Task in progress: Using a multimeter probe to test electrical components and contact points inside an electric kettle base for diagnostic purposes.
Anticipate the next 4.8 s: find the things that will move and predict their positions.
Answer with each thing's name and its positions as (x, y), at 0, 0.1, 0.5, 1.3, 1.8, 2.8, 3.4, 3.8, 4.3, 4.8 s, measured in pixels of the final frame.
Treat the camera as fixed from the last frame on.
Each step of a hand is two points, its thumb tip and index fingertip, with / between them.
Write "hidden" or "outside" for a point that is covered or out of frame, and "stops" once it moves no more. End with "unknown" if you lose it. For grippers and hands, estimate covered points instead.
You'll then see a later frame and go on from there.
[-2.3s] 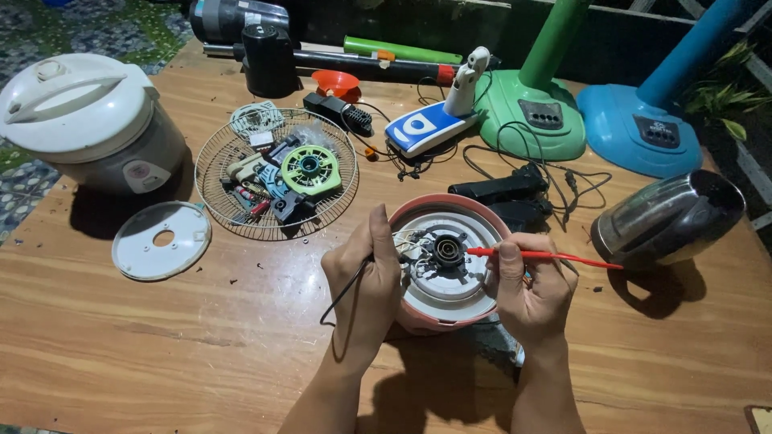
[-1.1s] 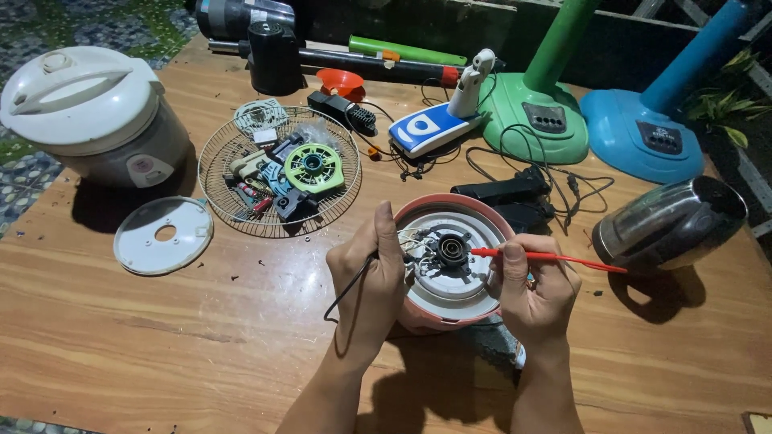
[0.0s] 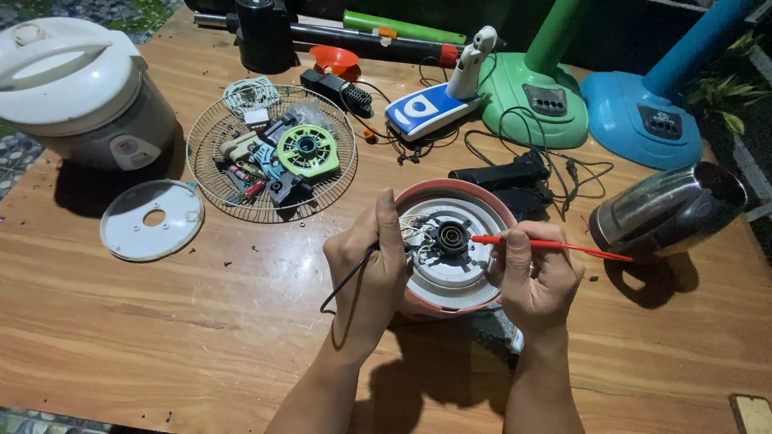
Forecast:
left hand: (381, 198)/(397, 244) (382, 198)/(401, 246) (389, 199)/(404, 245) (379, 198)/(398, 247) (382, 198)/(398, 245) (383, 198)/(400, 228) (382, 201)/(401, 239) (383, 200)/(403, 235) (384, 199)/(401, 234) (380, 201)/(399, 243)

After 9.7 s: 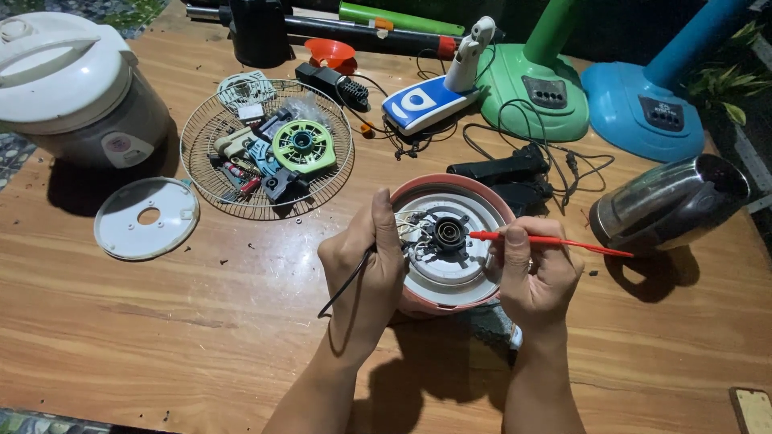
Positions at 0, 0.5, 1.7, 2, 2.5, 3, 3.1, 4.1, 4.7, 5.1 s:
red multimeter probe: (504, 236) (505, 236) (505, 237) (504, 235) (504, 236) (505, 234) (506, 234) (505, 234) (503, 235) (521, 241)
left hand: (379, 196)/(397, 240) (377, 196)/(395, 240) (378, 197)/(396, 236) (375, 198)/(392, 244) (419, 199)/(400, 248) (393, 205)/(385, 241) (403, 211)/(391, 246) (395, 201)/(378, 251) (395, 200)/(385, 248) (400, 207)/(389, 252)
right hand: (521, 229)/(503, 229) (520, 228)/(502, 230) (520, 228)/(501, 229) (521, 228)/(503, 225) (519, 227)/(501, 227) (514, 227)/(507, 232) (514, 228)/(505, 233) (516, 226)/(500, 227) (515, 226)/(500, 231) (535, 233)/(527, 241)

